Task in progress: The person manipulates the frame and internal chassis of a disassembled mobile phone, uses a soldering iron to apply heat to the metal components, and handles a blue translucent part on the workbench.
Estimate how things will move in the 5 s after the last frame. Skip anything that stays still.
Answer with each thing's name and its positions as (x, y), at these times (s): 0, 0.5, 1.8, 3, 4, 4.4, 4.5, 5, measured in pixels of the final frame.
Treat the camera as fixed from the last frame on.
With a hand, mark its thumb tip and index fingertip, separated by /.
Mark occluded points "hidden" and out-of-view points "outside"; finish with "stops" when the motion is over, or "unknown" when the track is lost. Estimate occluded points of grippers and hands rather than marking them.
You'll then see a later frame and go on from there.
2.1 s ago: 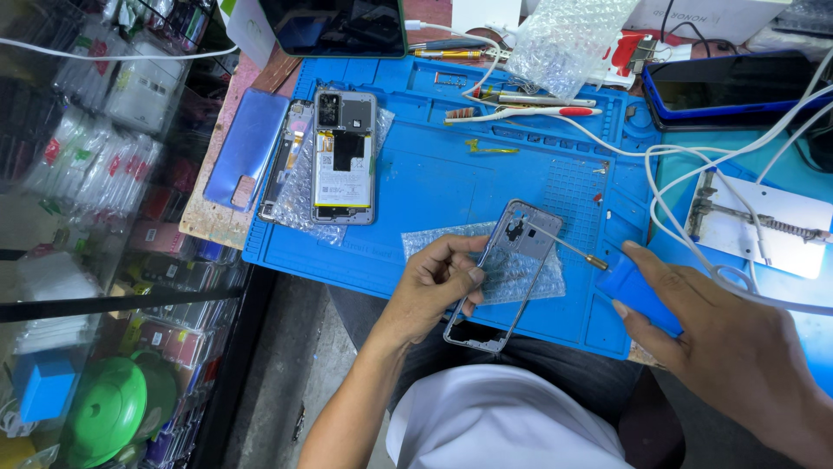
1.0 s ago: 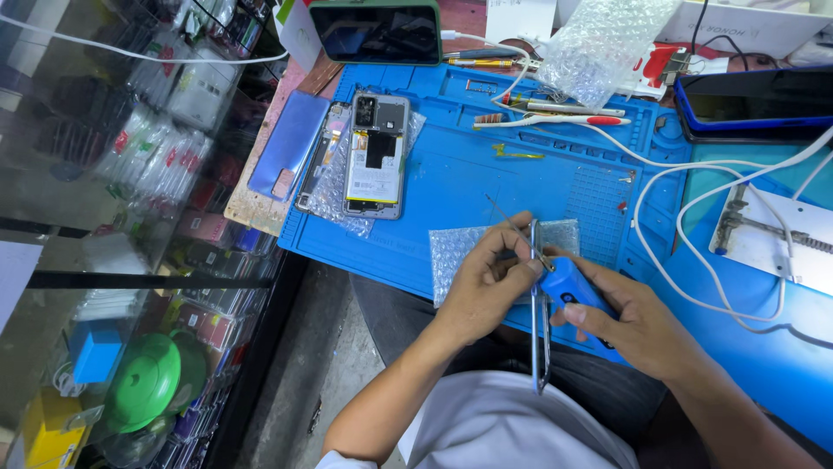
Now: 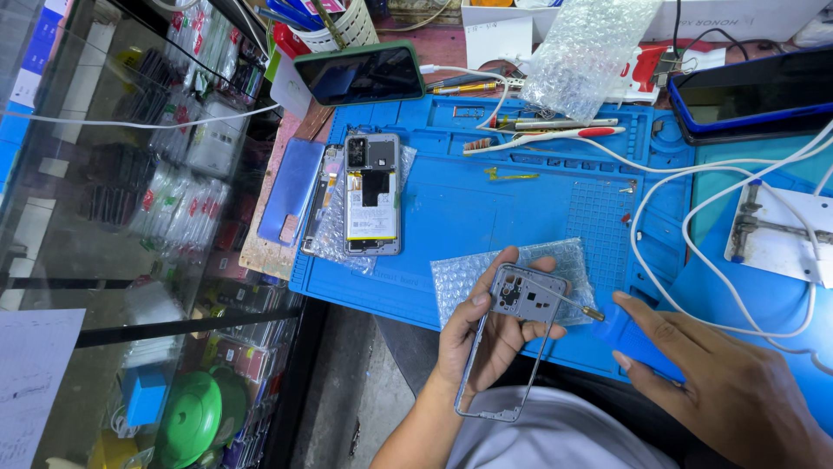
blue cylindrical tool with thin metal tip: (638, 340) (639, 341) (640, 340) (656, 349) (670, 358) (650, 346) (647, 343) (666, 352)
right hand: (628, 369)/(624, 298) (631, 370)/(625, 300) (627, 372)/(624, 295) (650, 380)/(644, 304) (659, 384)/(655, 310) (634, 378)/(631, 298) (629, 376)/(624, 295) (642, 373)/(655, 298)

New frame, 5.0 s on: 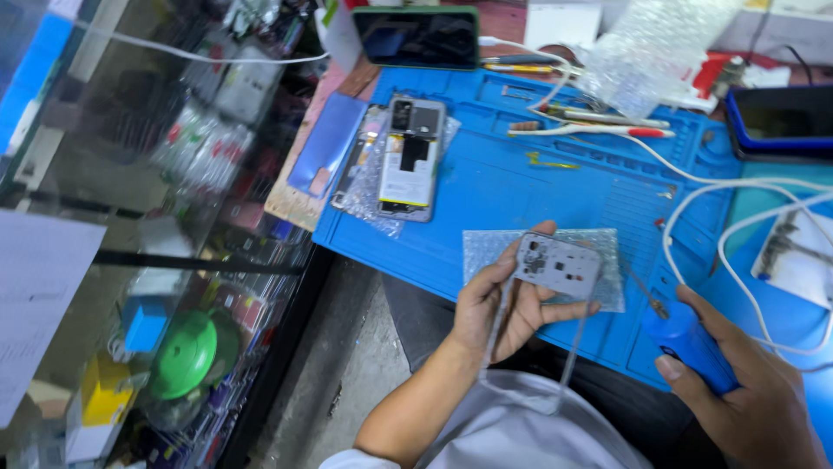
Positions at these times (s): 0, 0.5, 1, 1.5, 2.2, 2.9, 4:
grey phone mid-frame: (541, 319) (337, 186) (339, 163) (348, 180) (353, 181) (345, 174) (337, 168)
blue cylindrical tool with thin metal tip: (690, 347) (658, 326) (668, 316) (669, 314) (675, 313) (669, 318) (514, 160)
translucent blue phone back cover: (327, 143) (327, 143) (327, 143) (327, 143) (327, 143) (317, 162) (435, 152)
left hand: (511, 256)/(553, 225) (298, 151)/(315, 118) (318, 123)/(331, 109) (332, 150)/(307, 131) (341, 159)/(320, 155) (345, 176)/(347, 175) (376, 203)/(381, 191)
right hand: (661, 364)/(686, 293) (637, 341)/(665, 296) (648, 332)/(659, 294) (642, 324)/(655, 286) (648, 324)/(661, 286) (644, 333)/(654, 298) (506, 182)/(510, 130)

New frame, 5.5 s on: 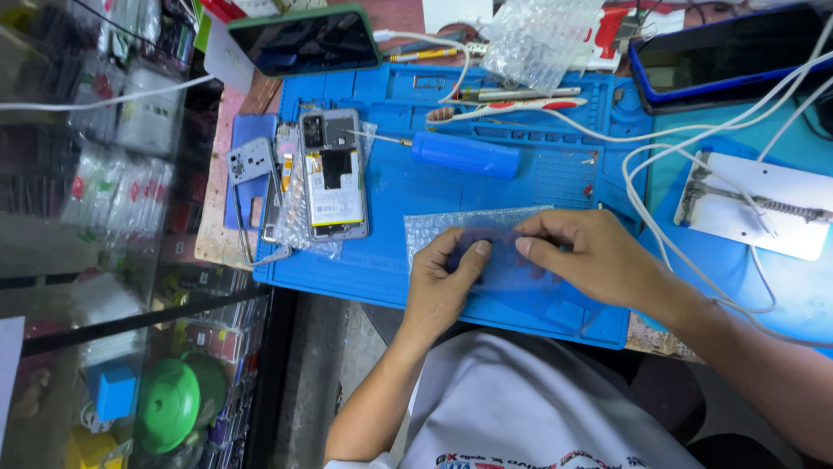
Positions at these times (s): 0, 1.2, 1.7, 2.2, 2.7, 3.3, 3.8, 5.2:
translucent blue phone back cover: (534, 278) (514, 275) (522, 277) (522, 278) (538, 284) (528, 287) (529, 291) (504, 273)
left hand: (489, 249)/(497, 239) (481, 246)/(485, 231) (484, 249)/(493, 239) (482, 250)/(490, 239) (489, 264)/(493, 243) (490, 256)/(497, 245) (492, 257)/(498, 246) (201, 107)/(190, 90)
right hand: (521, 251)/(515, 244) (519, 247)/(511, 231) (509, 244)/(508, 242) (510, 249)/(506, 243) (528, 244)/(524, 242) (519, 248)/(516, 243) (512, 253)/(513, 252) (623, 327)/(625, 320)

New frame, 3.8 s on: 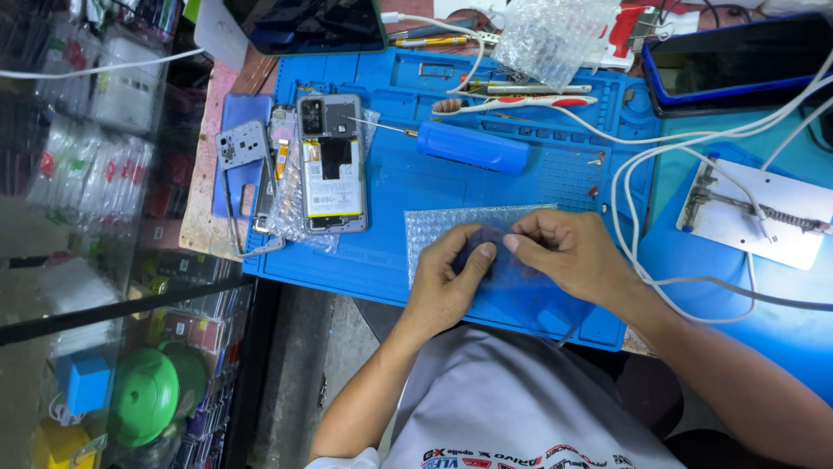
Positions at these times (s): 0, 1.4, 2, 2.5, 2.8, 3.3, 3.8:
translucent blue phone back cover: (527, 281) (506, 263) (506, 263) (506, 263) (516, 248) (518, 236) (494, 237)
slim metal pen tool with brass tip: hidden hidden outside (520, 288) (568, 231) (548, 268) (519, 262)
left hand: (492, 246)/(499, 235) (180, 74)/(167, 54) outside (487, 367)/(475, 368) (487, 291)/(470, 204) (477, 277)/(407, 234) (474, 285)/(425, 221)
right hand: (511, 242)/(511, 241) (614, 317)/(616, 310) (611, 331)/(623, 325) (577, 297)/(533, 261) (575, 248)/(554, 224) (521, 293)/(533, 212) (498, 274)/(490, 245)

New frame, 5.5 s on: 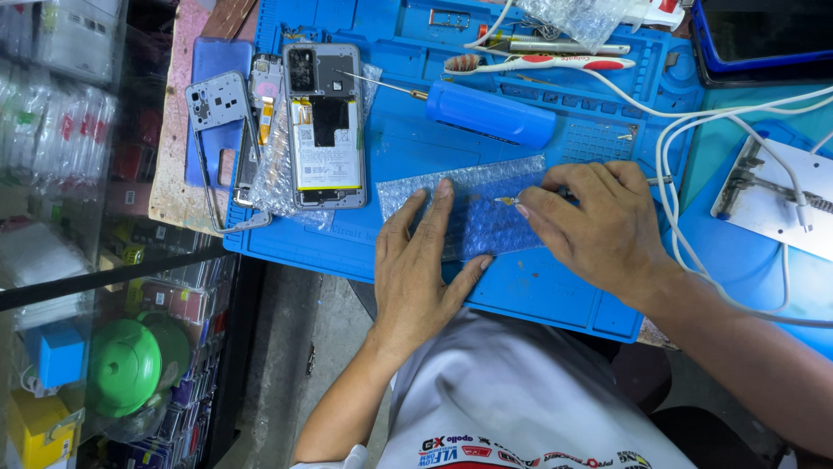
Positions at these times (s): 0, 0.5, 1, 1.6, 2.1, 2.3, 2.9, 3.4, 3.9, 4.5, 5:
translucent blue phone back cover: (521, 219) (519, 217) (517, 214) (509, 209) (509, 214) (508, 216) (492, 205) (514, 183) (532, 234) stops
slim metal pen tool with brass tip: (573, 191) (570, 192) (564, 201) (633, 169) (648, 179) (633, 187) (575, 214) (527, 237) (543, 270) (543, 278) (547, 283)
right hand: (524, 213)/(524, 202) (524, 215)/(524, 203) (530, 217)/(538, 195) (582, 184)/(576, 171) (603, 191)/(577, 181) (585, 206)/(579, 186) (486, 224)/(488, 208) (475, 239)/(473, 220) (521, 282)/(499, 263) (508, 286)/(503, 261) (507, 285)/(502, 260)

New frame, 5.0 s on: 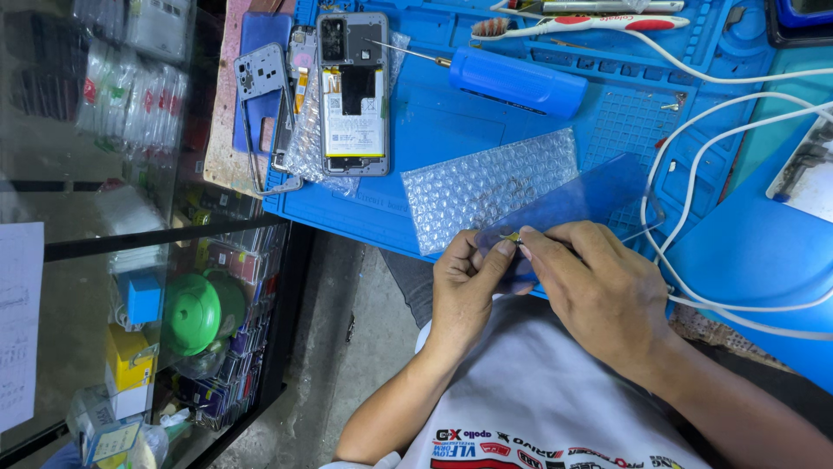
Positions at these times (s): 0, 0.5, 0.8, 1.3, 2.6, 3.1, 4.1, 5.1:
blue cylindrical tool with thin metal tip: (512, 81) (512, 81) (512, 81) (512, 81) (512, 81) (512, 81) outside outside
translucent blue phone back cover: (570, 216) (569, 215) (569, 214) (568, 214) (546, 212) (539, 202) (486, 148) (499, 147)
slim metal pen tool with brass tip: (573, 257) (573, 258) (575, 259) (575, 260) (605, 238) hidden hidden (581, 171)
left hand: (502, 245)/(509, 243) (503, 243)/(507, 241) (503, 239)/(505, 243) (503, 244)/(506, 237) (487, 253)/(470, 207) (548, 289)/(491, 220) (538, 253)/(473, 186) (513, 237)/(486, 163)
right hand: (530, 258)/(525, 231) (527, 256)/(525, 231) (525, 254)/(524, 231) (526, 256)/(522, 233) (574, 227)/(574, 206) (534, 172)/(561, 136) (585, 1)/outside (531, 189)/(543, 176)

